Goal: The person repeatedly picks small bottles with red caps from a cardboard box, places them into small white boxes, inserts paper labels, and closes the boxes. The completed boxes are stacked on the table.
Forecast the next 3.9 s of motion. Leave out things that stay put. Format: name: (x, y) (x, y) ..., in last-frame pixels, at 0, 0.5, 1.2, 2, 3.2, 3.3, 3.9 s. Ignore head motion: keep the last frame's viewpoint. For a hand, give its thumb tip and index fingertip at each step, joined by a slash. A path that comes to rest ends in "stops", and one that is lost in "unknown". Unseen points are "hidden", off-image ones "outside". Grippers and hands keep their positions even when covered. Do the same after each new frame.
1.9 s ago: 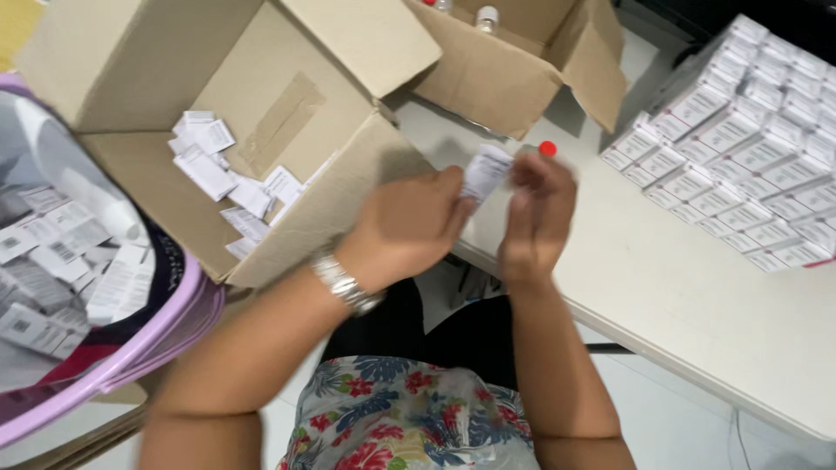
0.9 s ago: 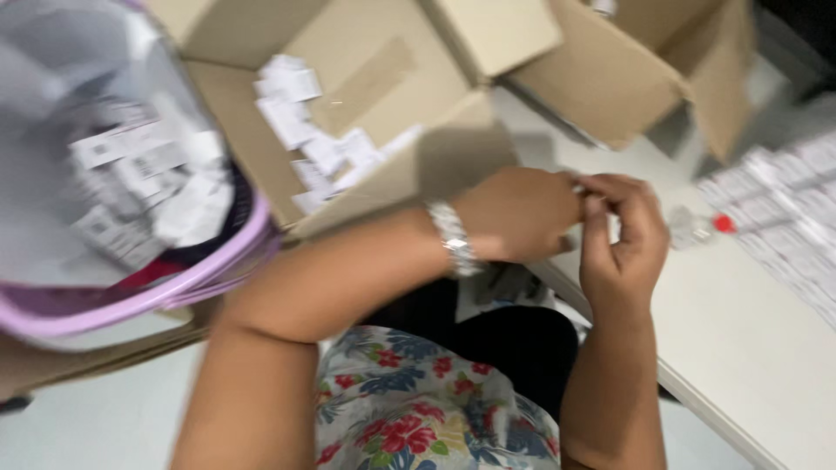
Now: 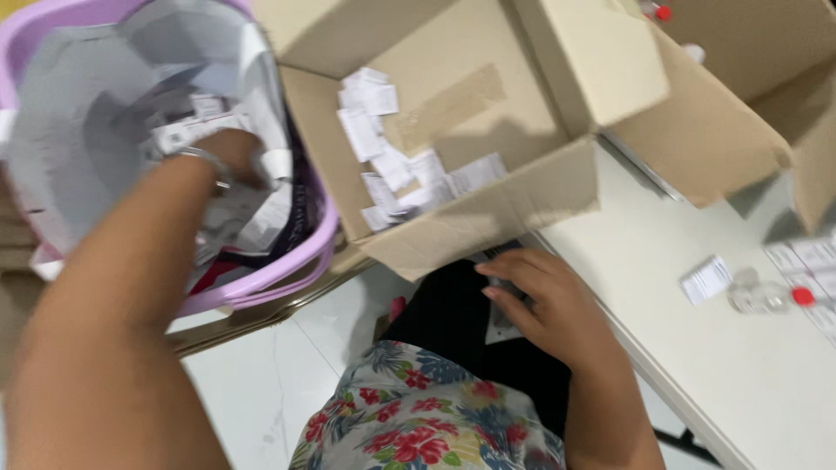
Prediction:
small white medicine box: hidden hidden (759, 282) (812, 285) outside outside (830, 250)
left hand: (261, 193)/(248, 165) (496, 158)/(506, 79) (777, 263)/(781, 240) (759, 334)/outside (813, 273)/outside (824, 260)/outside (819, 221)/outside
right hand: (487, 293)/(481, 270) (605, 295)/(659, 248) (732, 342)/(766, 292) (808, 272)/outside (833, 286)/outside outside (789, 316)/outside

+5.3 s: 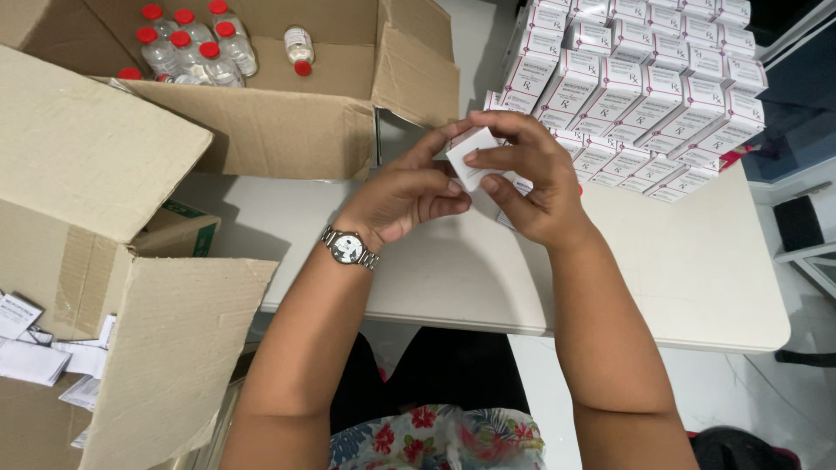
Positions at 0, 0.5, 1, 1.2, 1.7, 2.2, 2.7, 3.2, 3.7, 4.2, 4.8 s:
folded paper leaflet: (506, 217) (506, 217) (506, 217) (506, 217) (506, 217) (506, 217) (506, 217) (506, 217) (506, 217) (515, 206) (508, 149)
small red-capped bottle: hidden hidden hidden hidden hidden hidden (552, 205) (568, 126) (481, 183) (477, 188) (479, 189)
small white medicine box: (474, 158) (473, 160) (475, 166) (477, 162) (470, 151) (466, 168) (471, 174) (475, 175) (473, 177) (475, 181) (477, 183)
left hand: (449, 181)/(466, 125) (450, 152)/(474, 130) (449, 153)/(463, 126) (466, 180)/(466, 120) (449, 195)/(459, 171) (470, 206)/(445, 178) (466, 207)/(472, 138) (470, 212)/(481, 144) (473, 214)/(481, 144) (471, 216)/(480, 145) (484, 215)/(478, 142)
right hand: (481, 177)/(473, 159) (470, 184)/(468, 161) (477, 190)/(480, 148) (493, 197)/(492, 144) (467, 178)/(487, 142) (483, 178)/(491, 157) (551, 193)/(558, 164) (580, 140)/(594, 126) (483, 195)/(482, 171) (509, 229)/(531, 187) (511, 156)/(538, 124)

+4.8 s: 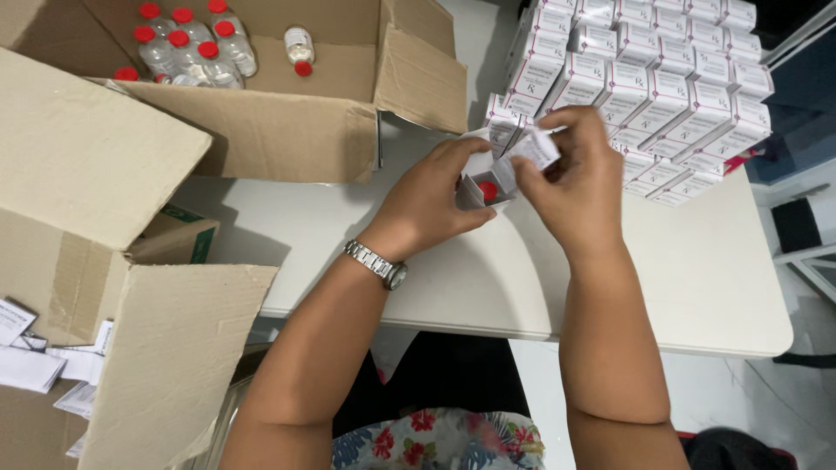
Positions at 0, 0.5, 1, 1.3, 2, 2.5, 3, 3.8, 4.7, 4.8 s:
folded paper leaflet: (529, 154) (509, 168) (504, 172) hidden hidden hidden hidden hidden hidden hidden
small white medicine box: (485, 185) (480, 185) (481, 183) (485, 183) (484, 187) (482, 190) (481, 193) (576, 227) (667, 199) (667, 199)
left hand: (492, 217)/(486, 144) (493, 216)/(484, 139) (490, 215)/(486, 140) (487, 217)/(488, 147) (479, 206)/(483, 182) (480, 200)/(469, 163) (480, 201)/(477, 184) (472, 204)/(481, 185) (475, 199)/(479, 182) (478, 199)/(484, 176)
right hand: (519, 159)/(547, 127) (496, 185)/(508, 151) (498, 181)/(502, 161) (505, 181)/(504, 165) (499, 180)/(504, 143) (490, 199)/(486, 177) (487, 201)/(490, 189) (578, 246)/(579, 209) (471, 194)/(471, 182) (382, 105)/(376, 96)

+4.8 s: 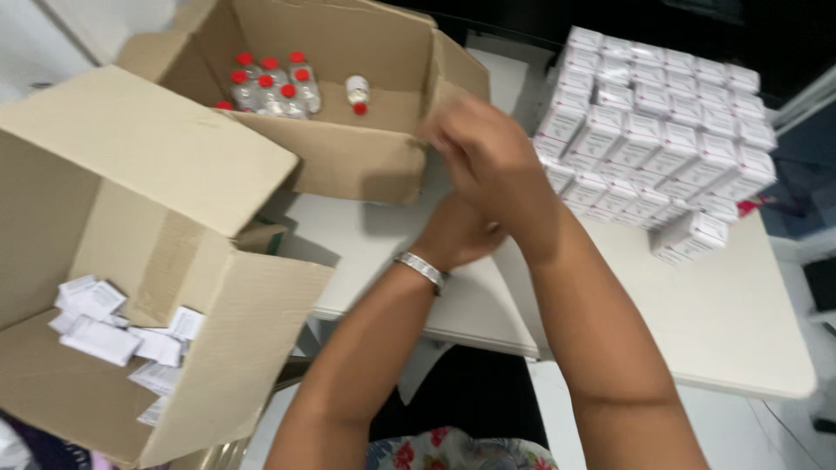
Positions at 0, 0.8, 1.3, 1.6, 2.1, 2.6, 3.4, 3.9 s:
small red-capped bottle: hidden hidden hidden hidden (389, 86) (535, 240) (536, 233) (536, 233)
left hand: (509, 226)/(515, 206) (520, 254)/(525, 252) (518, 256)/(524, 253) (519, 247)/(527, 242) (501, 218)/(509, 212) (485, 205)/(493, 189) (146, 259)/(134, 265) (106, 331)/(122, 319)
right hand: (438, 139)/(434, 132) (350, 138)/(314, 117) (342, 161)/(319, 147) (342, 160)/(326, 151) (399, 65)/(380, 50) (541, 255)/(529, 228) (325, 319)/(308, 293) (274, 356)/(265, 341)

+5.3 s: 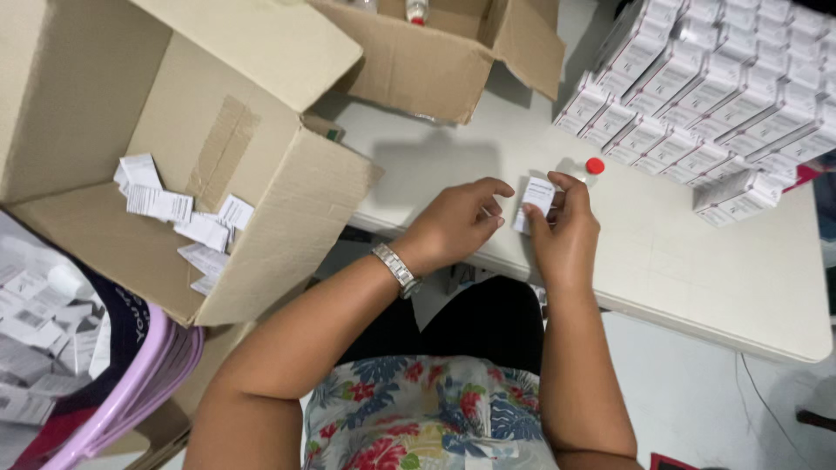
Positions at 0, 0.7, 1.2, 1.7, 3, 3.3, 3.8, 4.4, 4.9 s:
folded paper leaflet: (534, 205) (551, 201) stops
small white medicine box: hidden hidden (150, 310) (92, 318) (522, 167) (504, 190) (481, 208) (521, 198) (533, 215)
left hand: (503, 219)/(510, 194) (105, 298)/(93, 287) (154, 342)/(140, 294) (73, 356)/(92, 290) (533, 189)/(497, 103) (501, 188)/(483, 130) (492, 206)/(465, 137) (522, 233)/(519, 177) (538, 252)/(532, 194)
right hand: (529, 205)/(550, 177) (322, 316)/(307, 305) (297, 351)/(282, 343) (320, 347)/(308, 338) (524, 239)/(563, 198) (506, 242)/(542, 203) (485, 255)/(509, 226) (527, 224)/(540, 216) (559, 220)/(560, 215)

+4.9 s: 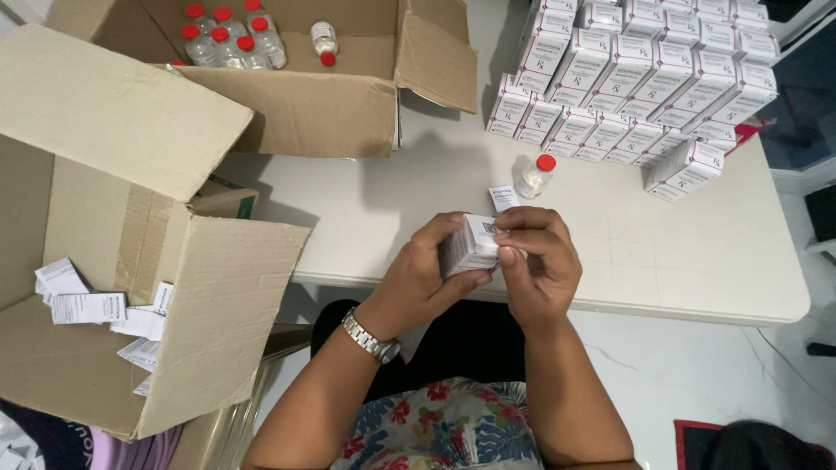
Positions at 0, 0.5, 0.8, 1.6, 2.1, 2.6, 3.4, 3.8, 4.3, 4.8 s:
small red-capped bottle: (536, 176) (536, 176) (536, 176) (536, 176) (536, 176) (536, 176) (536, 176) (539, 173) (505, 184) (470, 208)
small white medicine box: (470, 244) (470, 246) (451, 286) (434, 241) (443, 196) (444, 209) (448, 229) (465, 210) (459, 216) (451, 220)
left hand: (486, 281)/(463, 223) (481, 279)/(482, 228) (475, 280)/(475, 233) (460, 255)/(448, 231) (460, 230)/(425, 173) (450, 235)/(421, 183) (455, 257)/(430, 228) (473, 238)/(444, 176) (474, 241)/(442, 196) (472, 241)/(442, 197)
right hand: (497, 245)/(498, 239) (495, 244)/(493, 239) (471, 274)/(479, 248) (478, 235)/(468, 215) (422, 267)/(435, 223) (431, 242)/(451, 181) (458, 218)/(463, 186) (529, 172)/(548, 153) (523, 183)/(523, 147) (488, 218)/(466, 194)

